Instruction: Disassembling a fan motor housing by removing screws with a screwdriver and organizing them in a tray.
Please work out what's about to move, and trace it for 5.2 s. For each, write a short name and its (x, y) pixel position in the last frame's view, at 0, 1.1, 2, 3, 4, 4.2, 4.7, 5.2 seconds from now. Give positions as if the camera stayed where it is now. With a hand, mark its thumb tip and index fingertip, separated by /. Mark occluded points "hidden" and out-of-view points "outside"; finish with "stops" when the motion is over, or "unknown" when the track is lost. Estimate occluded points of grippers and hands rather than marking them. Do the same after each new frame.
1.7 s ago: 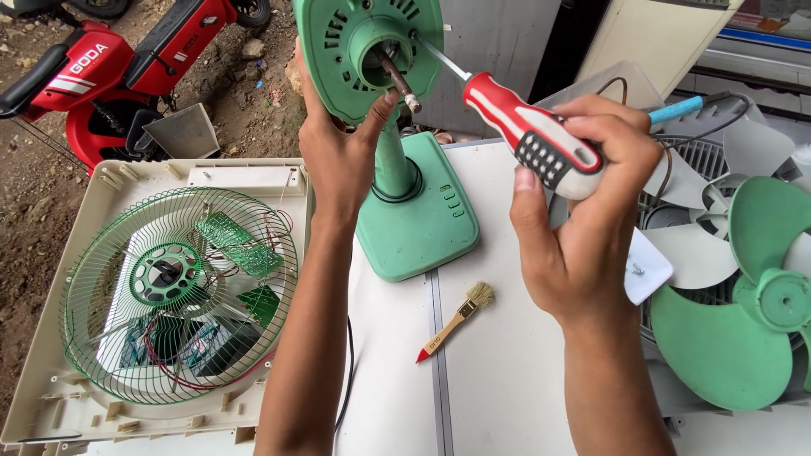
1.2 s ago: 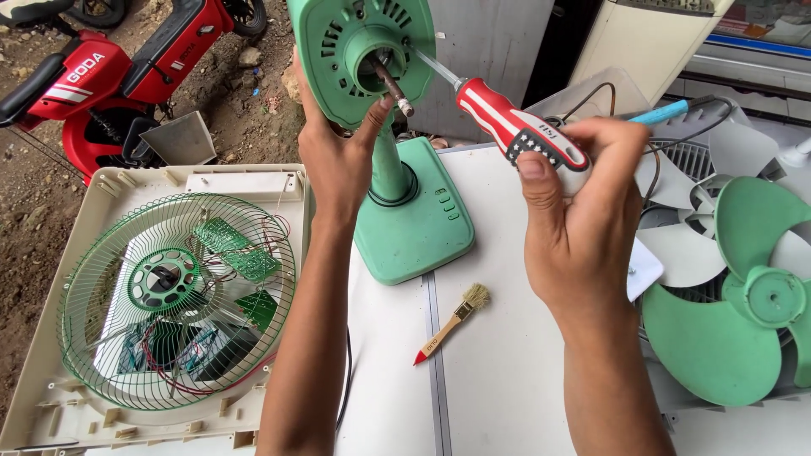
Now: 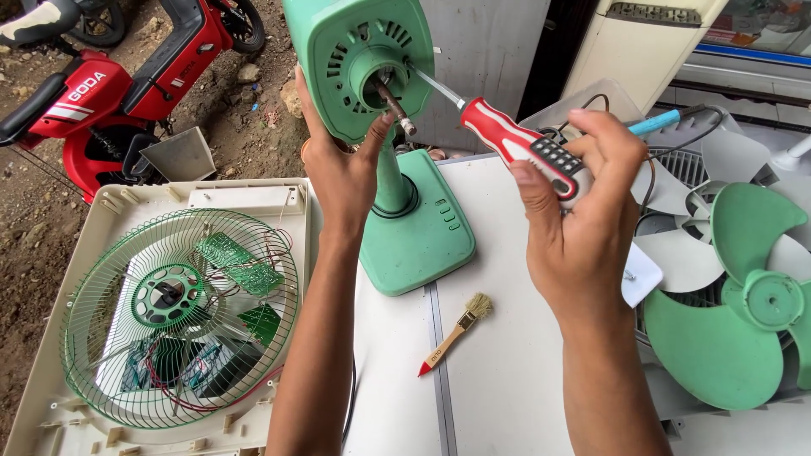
red and white flag-pattern screwdriver: (507, 136) (506, 128) (506, 127) (499, 141) (499, 142) (493, 148) (500, 138) (502, 136)
right hand: (527, 170)/(577, 120) (537, 147)/(552, 129) (508, 159)/(578, 164) (512, 192)/(553, 140) (535, 162)/(550, 123) (495, 194)/(549, 163) (517, 183)/(557, 152) (510, 180)/(560, 147)

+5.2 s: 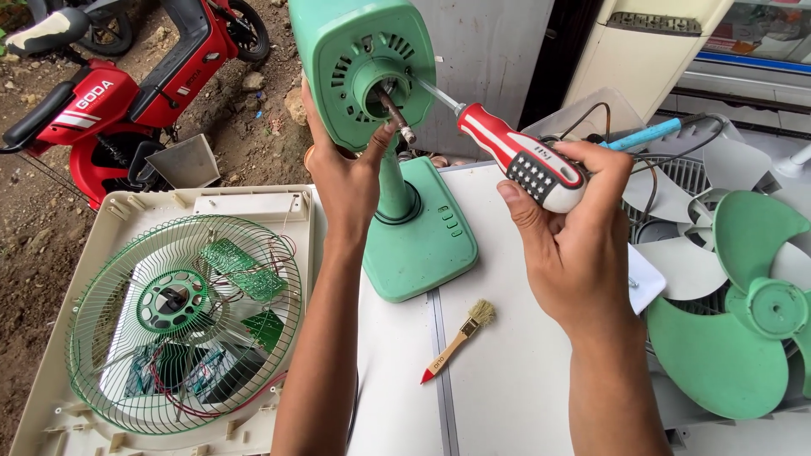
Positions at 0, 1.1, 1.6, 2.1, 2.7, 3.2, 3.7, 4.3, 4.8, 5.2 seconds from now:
right hand: (511, 188)/(561, 155) (526, 179)/(551, 147) (510, 189)/(536, 150) (508, 185)/(560, 146) (499, 196)/(553, 154) (506, 188)/(562, 149) (506, 191)/(563, 150) (502, 194)/(546, 152) (504, 196)/(558, 159) (503, 203)/(556, 162)

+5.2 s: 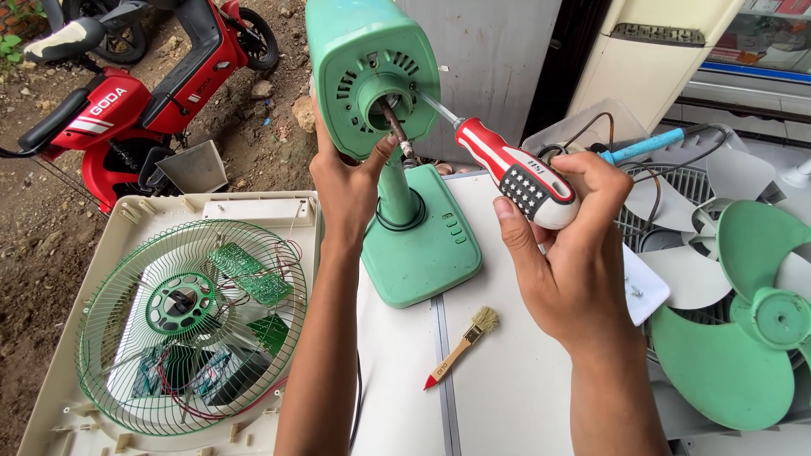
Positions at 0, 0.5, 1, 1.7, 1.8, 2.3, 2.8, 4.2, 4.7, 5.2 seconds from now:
left hand: (392, 135)/(314, 85) (394, 137)/(324, 85) (349, 127)/(312, 88) (329, 120)/(317, 87) stops
right hand: (506, 209)/(558, 170) (505, 210)/(559, 173) (507, 206)/(557, 173) (510, 210)/(561, 179) (513, 211)/(564, 177) (514, 207)/(568, 175) (495, 216)/(556, 172) (500, 211)/(558, 171) (506, 192)/(557, 182) (483, 211)/(541, 179)

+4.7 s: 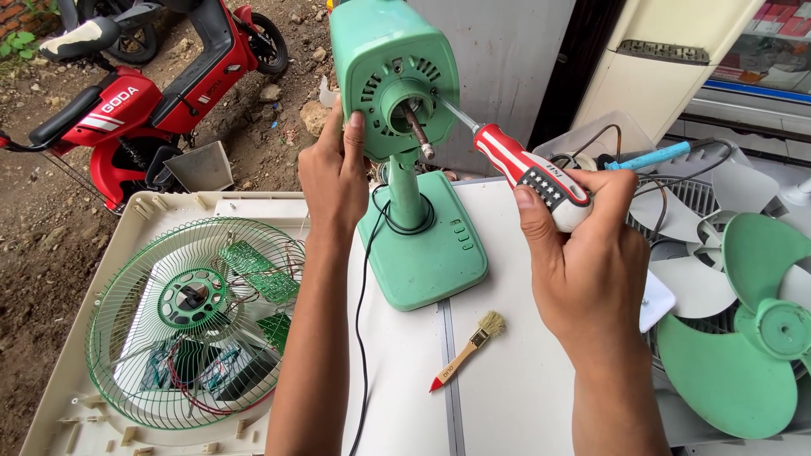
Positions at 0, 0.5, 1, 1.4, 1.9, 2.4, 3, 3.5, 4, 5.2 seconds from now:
right hand: (526, 195)/(574, 187) (503, 212)/(559, 183) (506, 214)/(561, 186) (507, 209)/(562, 188) (513, 206)/(566, 186) (515, 203)/(566, 194) (518, 203)/(567, 196) (518, 203)/(566, 196) (528, 195)/(573, 201) (518, 209)/(570, 192)

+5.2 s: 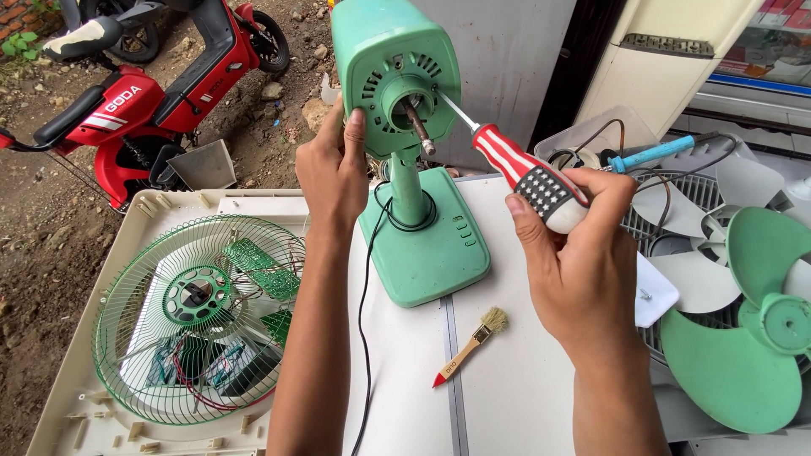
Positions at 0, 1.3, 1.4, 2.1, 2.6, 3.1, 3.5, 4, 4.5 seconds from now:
right hand: (518, 205)/(570, 187) (527, 203)/(538, 173) (528, 200)/(545, 169) (518, 211)/(556, 180) (521, 202)/(572, 186) (524, 192)/(575, 189) (522, 199)/(573, 188) (512, 218)/(563, 191) (496, 216)/(570, 180)

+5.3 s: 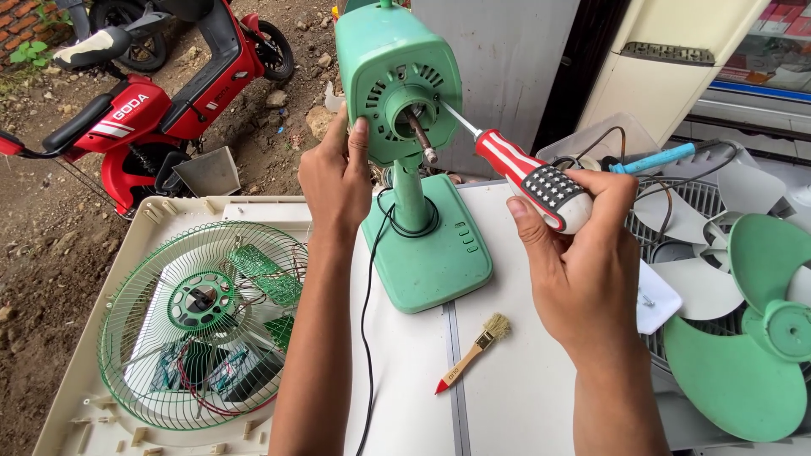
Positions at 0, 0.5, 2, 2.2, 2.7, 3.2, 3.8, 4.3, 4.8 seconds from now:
red and white flag-pattern screwdriver: (517, 166) (517, 166) (514, 172) (519, 170) (513, 171) (523, 169) (595, 219) (573, 286) (570, 331)
small metal screw: (440, 100) (438, 101) (437, 102) (437, 101) (440, 104) (444, 104) (493, 156) (479, 237) (463, 285)
left hand: (359, 123)/(351, 97) (355, 124)/(352, 94) (354, 124)/(353, 97) (356, 123)/(356, 96) (358, 125)/(355, 98) (361, 125)/(356, 99) (362, 131)/(346, 105) (411, 290)/(403, 268) (434, 294)/(425, 282)
right hand: (518, 206)/(569, 187) (520, 204)/(571, 190) (520, 207)/(573, 207) (523, 214)/(588, 189) (501, 211)/(582, 179) (523, 207)/(583, 168) (651, 241)/(656, 242) (624, 301)/(622, 299) (633, 347)/(625, 345)

